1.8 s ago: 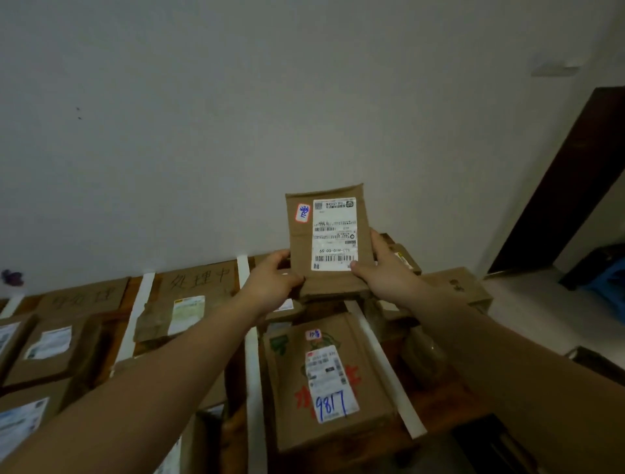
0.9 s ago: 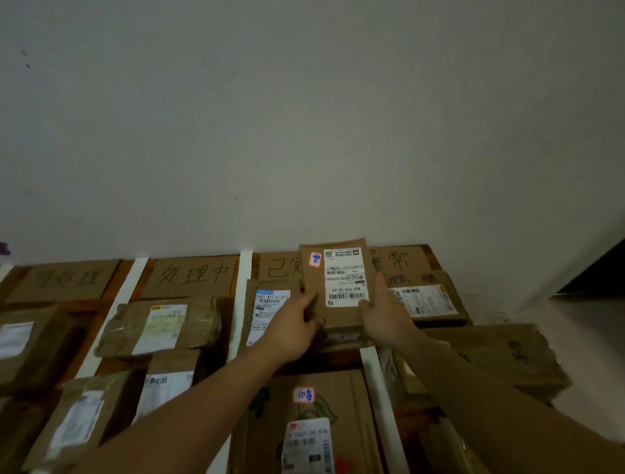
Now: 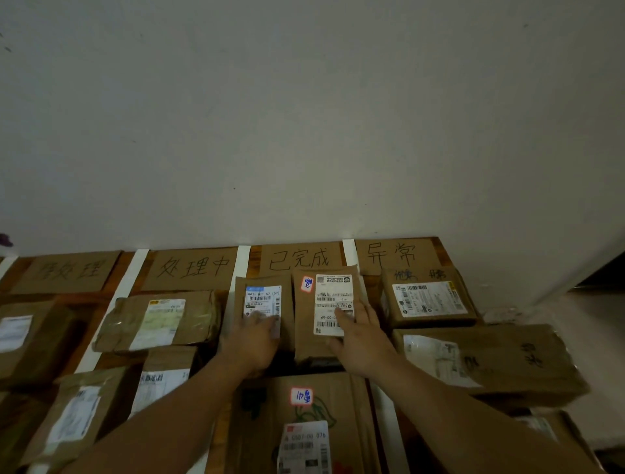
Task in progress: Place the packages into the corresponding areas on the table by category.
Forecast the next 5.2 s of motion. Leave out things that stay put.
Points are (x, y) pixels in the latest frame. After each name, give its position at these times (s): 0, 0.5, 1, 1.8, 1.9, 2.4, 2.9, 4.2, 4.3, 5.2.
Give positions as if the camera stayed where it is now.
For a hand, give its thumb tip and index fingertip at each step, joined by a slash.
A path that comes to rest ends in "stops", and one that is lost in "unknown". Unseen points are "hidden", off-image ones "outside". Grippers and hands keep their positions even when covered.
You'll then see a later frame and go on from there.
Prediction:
left hand: (279, 337)/(274, 306) (246, 326)/(239, 299) outside outside outside outside outside outside outside unknown
right hand: (327, 336)/(337, 300) (297, 315)/(304, 280) outside outside outside outside outside outside outside unknown

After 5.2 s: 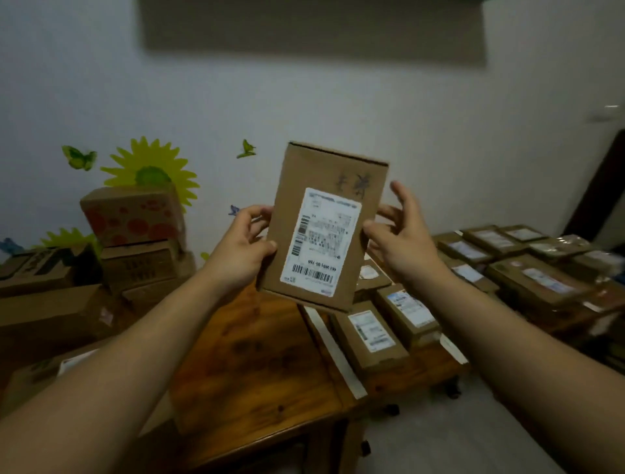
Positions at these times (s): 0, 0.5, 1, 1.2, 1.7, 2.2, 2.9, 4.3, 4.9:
flat brown mailer box with handwriting: (323, 227) (366, 220) (454, 226) (522, 213) (596, 200) (507, 203) (440, 216) (369, 331) (370, 327)
left hand: (270, 245)/(276, 213) (323, 218)/(306, 206) (414, 200)/(415, 175) (498, 224)/(488, 210) (579, 218)/(574, 196) (510, 215)/(499, 196) (461, 233)/(446, 211) (376, 364)/(367, 340) (366, 345)/(348, 326)
right hand: (360, 224)/(388, 178) (423, 234)/(433, 225) (502, 255)/(517, 227) (564, 253)/(584, 240) outside (548, 222)/(545, 204) (491, 229)/(477, 214) (404, 345)/(395, 329) (395, 335)/(388, 328)

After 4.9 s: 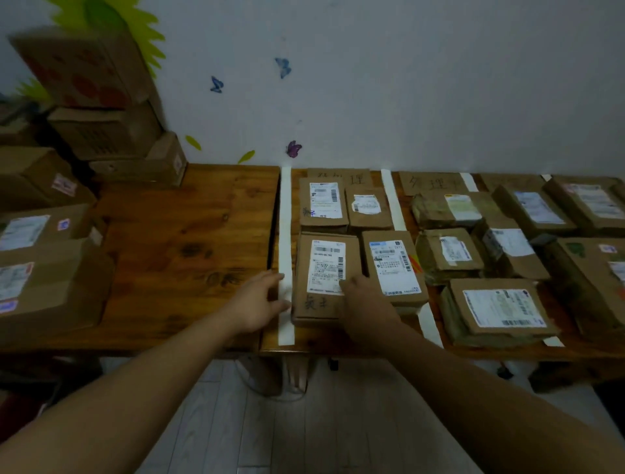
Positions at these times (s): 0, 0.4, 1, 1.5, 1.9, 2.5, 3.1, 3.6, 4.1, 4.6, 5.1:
brown JSTY box with label and sticker: (44, 230) (44, 230) (44, 230) (54, 244) (108, 222) (121, 133) (113, 46) (242, 147) outside outside outside
left hand: (292, 300)/(287, 269) (73, 275)/(65, 244) outside outside (23, 214)/(29, 213) outside outside (93, 143)/(99, 87) (594, 336)/(595, 259) outside outside
right hand: (338, 300)/(340, 286) (182, 269)/(192, 251) (24, 221)/(44, 208) (56, 224)/(59, 224) (101, 208)/(124, 207) (96, 129)/(135, 106) (108, 59)/outside (244, 178)/(273, 122) outside outside outside

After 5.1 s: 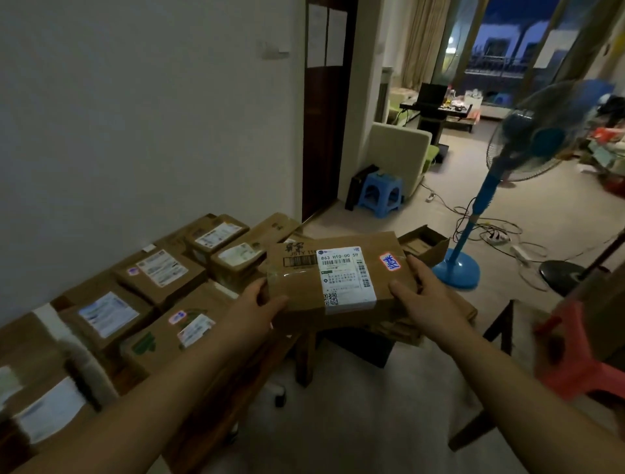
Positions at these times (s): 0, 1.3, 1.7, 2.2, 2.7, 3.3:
brown JSTY box with label and sticker: (337, 280) (319, 277) (309, 276) (312, 273) (306, 277) (306, 277)
left hand: (283, 291)/(271, 272) (324, 302)/(288, 286) (310, 298)/(284, 281) (309, 288)/(277, 274) (288, 298)/(249, 292) outside
right hand: (394, 276)/(413, 249) (346, 271)/(331, 252) (336, 268)/(321, 251) (334, 266)/(319, 247) (320, 259)/(300, 241) (123, 342)/(89, 300)

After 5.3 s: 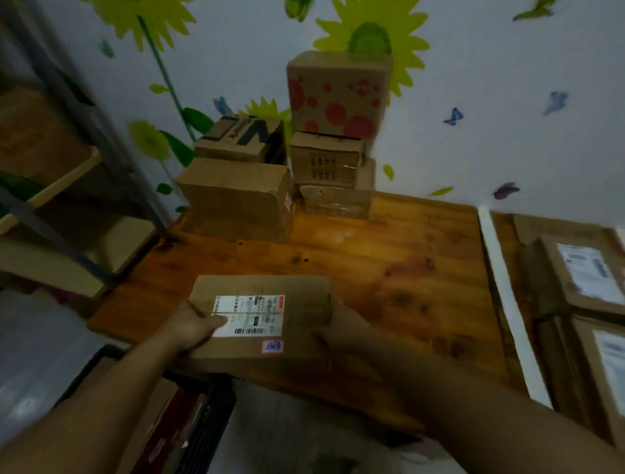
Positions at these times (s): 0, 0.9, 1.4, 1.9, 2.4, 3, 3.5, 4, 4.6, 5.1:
wide taped brown box with red-cornered label: (260, 319) outside hidden hidden outside outside outside outside outside outside
left hand: (225, 323)/(201, 306) (475, 249)/(458, 150) outside outside outside outside outside outside outside outside
right hand: (310, 326)/(323, 297) outside unknown

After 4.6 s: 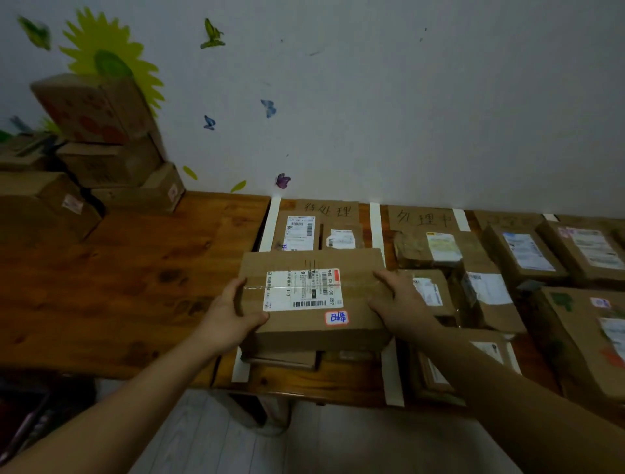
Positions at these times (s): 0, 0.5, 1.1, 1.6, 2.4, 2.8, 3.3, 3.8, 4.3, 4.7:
wide taped brown box with red-cornered label: (314, 297) (320, 314) (330, 310) stops
brown box with red dots: (95, 108) (95, 108) (95, 108) (95, 108) (101, 115) (52, 111) outside outside (230, 268) outside
left hand: (266, 316)/(243, 275) (277, 321)/(262, 274) (189, 286)/(183, 249) outside (47, 73)/(47, 81) outside outside outside (109, 218)/(111, 151) outside
right hand: (368, 295)/(376, 265) (364, 316)/(376, 287) (253, 278)/(271, 261) (59, 177)/(96, 165) (93, 84)/(112, 97) (41, 76)/(62, 88) outside outside (155, 452)/outside unknown

